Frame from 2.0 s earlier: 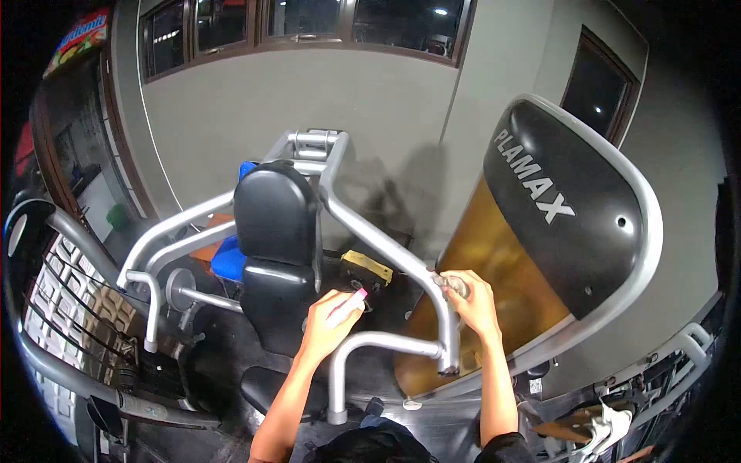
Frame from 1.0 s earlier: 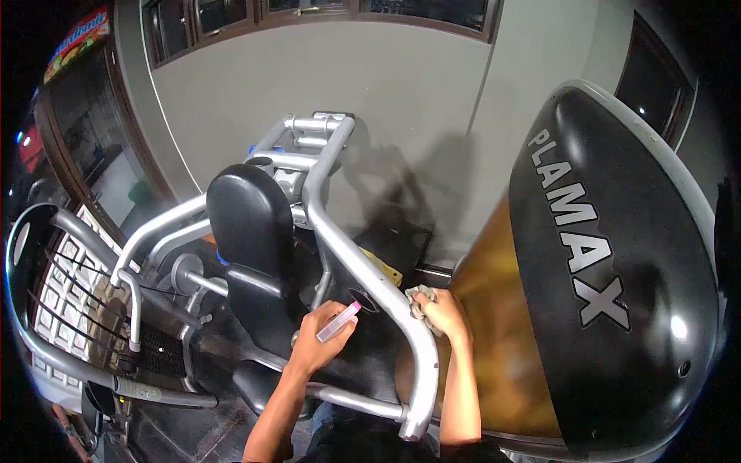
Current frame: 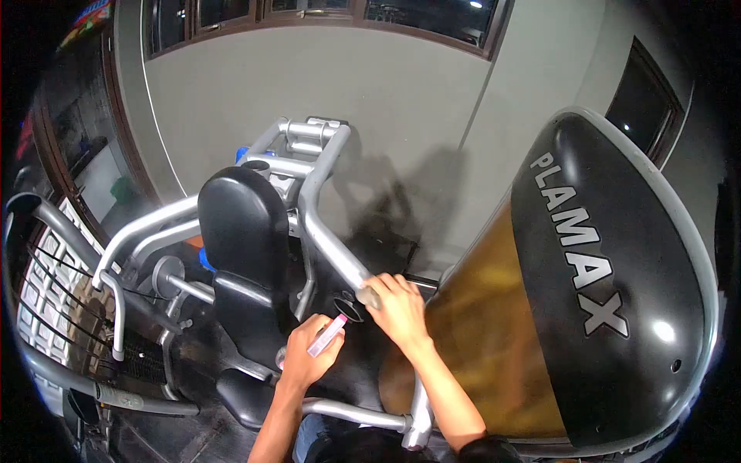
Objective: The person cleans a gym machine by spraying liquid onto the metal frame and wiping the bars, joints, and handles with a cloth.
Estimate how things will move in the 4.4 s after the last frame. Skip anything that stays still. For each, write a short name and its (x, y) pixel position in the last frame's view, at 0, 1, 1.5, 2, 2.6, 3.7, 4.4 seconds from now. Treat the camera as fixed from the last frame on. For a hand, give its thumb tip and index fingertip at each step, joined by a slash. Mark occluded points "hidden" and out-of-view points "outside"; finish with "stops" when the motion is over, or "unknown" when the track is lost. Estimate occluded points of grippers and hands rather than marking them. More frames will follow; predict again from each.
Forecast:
clear spray bottle with pink nozzle: (326, 336) (330, 343) (341, 353) (347, 355) (345, 355) (348, 359) (355, 373)
beige cleaning cloth: (369, 296) (381, 329) (400, 310) (433, 346) (431, 349) (419, 383) (444, 383)
left hand: (342, 330)/(335, 329) (346, 339)/(342, 334) (359, 353)/(356, 347) (362, 358)/(361, 350) (363, 358)/(358, 353) (363, 364)/(362, 358) (374, 379)/(374, 369)
right hand: (373, 304)/(371, 290) (384, 331)/(381, 324) (396, 316)/(397, 304) (429, 344)/(435, 332) (429, 351)/(438, 343) (418, 386)/(416, 374) (442, 382)/(451, 374)

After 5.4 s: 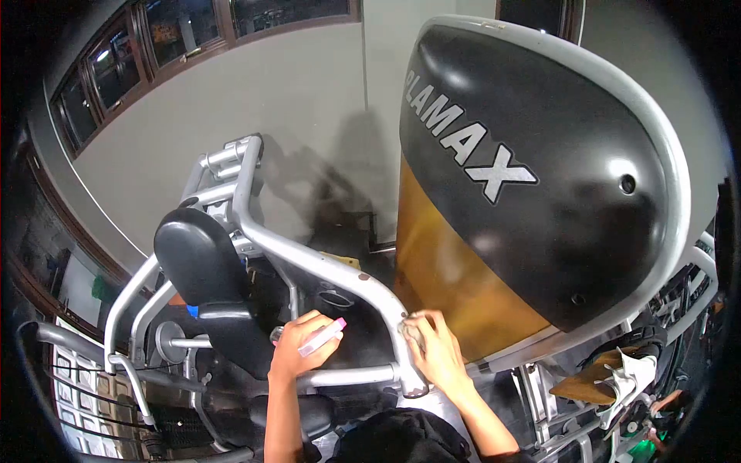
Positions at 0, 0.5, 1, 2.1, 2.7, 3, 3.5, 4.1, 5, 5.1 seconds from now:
clear spray bottle with pink nozzle: (321, 338) (312, 383) (346, 446) (367, 402) (374, 402) (370, 403) (367, 403) (360, 404) (354, 410) (353, 409)
beige cleaning cloth: (412, 331) (409, 360) (400, 353) (423, 333) (436, 374) (421, 360) (407, 369) (428, 411) (418, 399) (416, 400)
left hand: (340, 337)/(337, 327) (337, 380)/(330, 369) (372, 443)/(363, 436) (373, 366)/(376, 367) (379, 372)/(379, 375) (378, 371)/(377, 372) (379, 376)/(379, 369) (378, 381)/(380, 368) stops
right hand: (408, 333)/(412, 321) (405, 364)/(406, 348) (399, 356)/(397, 342) (415, 330)/(413, 320) (428, 366)/(425, 357) (415, 361)/(414, 347) (409, 370)/(401, 359) (434, 397)/(436, 386) (421, 390)/(434, 385) (413, 396)/(429, 391)

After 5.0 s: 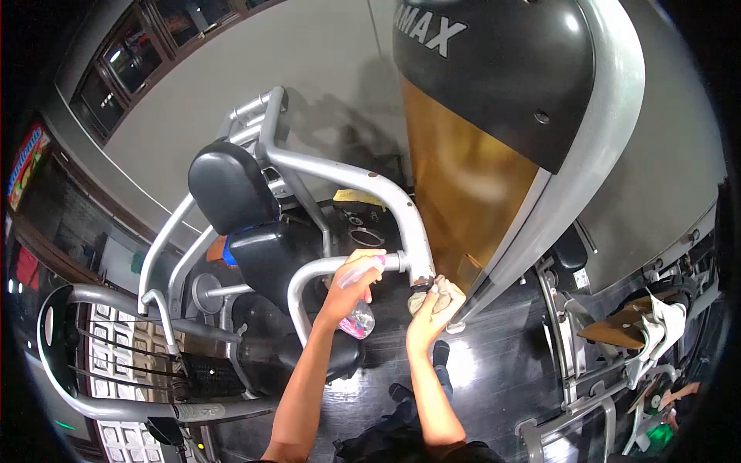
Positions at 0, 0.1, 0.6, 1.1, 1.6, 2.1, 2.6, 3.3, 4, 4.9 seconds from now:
clear spray bottle with pink nozzle: (358, 299) (357, 299) (362, 306) (320, 317) (318, 324) (319, 325) (319, 327) (301, 323) (305, 328) (303, 321)
beige cleaning cloth: (427, 297) (425, 298) (463, 300) (378, 254) (395, 262) (370, 291) (372, 296) (345, 301) (351, 264) (302, 261)
left hand: (379, 265)/(383, 254) (379, 265)/(383, 254) (368, 274)/(378, 269) (335, 304)/(331, 293) (331, 311)/(328, 309) (330, 313)/(329, 310) (331, 316)/(327, 311) (314, 313)/(319, 308) (318, 315)/(319, 314) (315, 307)/(312, 306)
right hand: (430, 287)/(444, 282) (422, 294)/(438, 287) (449, 298)/(453, 281) (369, 254)/(369, 246) (394, 266)/(386, 254) (362, 288)/(364, 273) (388, 278)/(374, 274) (354, 279)/(342, 278) (349, 266)/(346, 251) (300, 264)/(302, 258)

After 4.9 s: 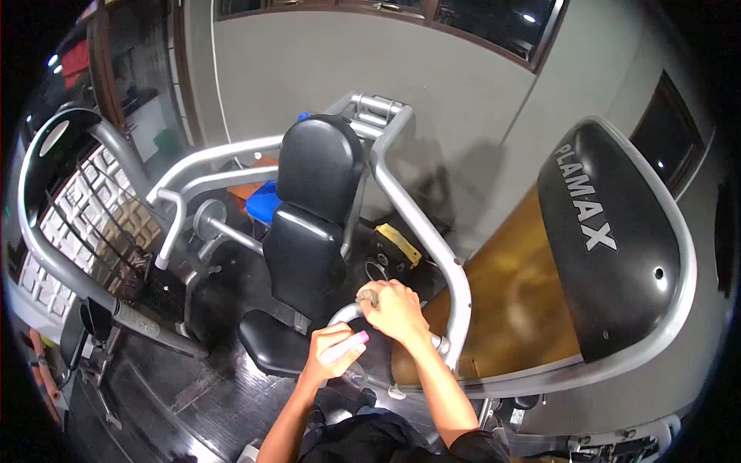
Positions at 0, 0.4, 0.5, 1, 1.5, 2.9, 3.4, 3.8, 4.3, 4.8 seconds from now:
clear spray bottle with pink nozzle: (344, 351) (346, 360) (346, 361) (346, 386) (288, 386) (294, 373) (294, 370) (278, 370) (261, 370) (264, 374)
beige cleaning cloth: (369, 297) (416, 329) (408, 328) (385, 326) (398, 325) (356, 337) (352, 346) (359, 333) (335, 337) (342, 352)
left hand: (364, 347)/(360, 343) (356, 338)/(354, 342) (356, 338)/(354, 342) (351, 347)/(354, 355) (300, 347)/(301, 358) (314, 368)/(308, 365) (316, 370)/(307, 366) (295, 365)/(289, 366) (278, 363)/(273, 367) (282, 368)/(275, 372)
right hand: (368, 300)/(369, 293) (410, 331)/(404, 316) (404, 329)/(398, 315) (385, 335)/(376, 324) (393, 328)/(387, 314) (358, 323)/(364, 315) (344, 343)/(340, 328) (324, 348)/(325, 339) (333, 349)/(324, 337) (333, 347)/(335, 335)

